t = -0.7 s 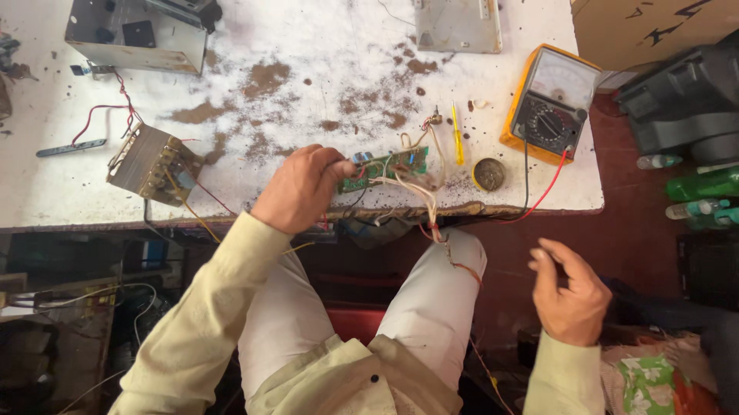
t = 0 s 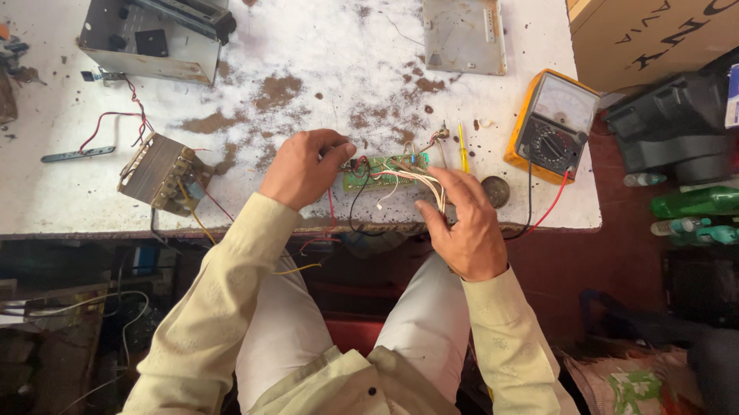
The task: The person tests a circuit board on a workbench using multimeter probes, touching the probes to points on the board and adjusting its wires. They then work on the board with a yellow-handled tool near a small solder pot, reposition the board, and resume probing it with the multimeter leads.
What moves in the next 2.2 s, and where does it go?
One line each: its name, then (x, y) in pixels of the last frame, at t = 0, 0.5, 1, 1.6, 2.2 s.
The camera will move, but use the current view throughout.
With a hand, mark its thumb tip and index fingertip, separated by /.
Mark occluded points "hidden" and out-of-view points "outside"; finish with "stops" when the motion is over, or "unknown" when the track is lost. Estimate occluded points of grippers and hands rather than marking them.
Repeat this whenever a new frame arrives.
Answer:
green circuit board with wires: (386, 172) (384, 173) (384, 173) (399, 208) (380, 177)
left hand: (352, 147)/(346, 147) (453, 327)/(473, 316) (481, 299)/(504, 251) (372, 251)/(364, 222) (345, 161)/(348, 163)
right hand: (418, 204)/(432, 165) (474, 277)/(464, 251) (579, 332)/(522, 293) (429, 254)/(445, 235) (434, 207)/(455, 175)

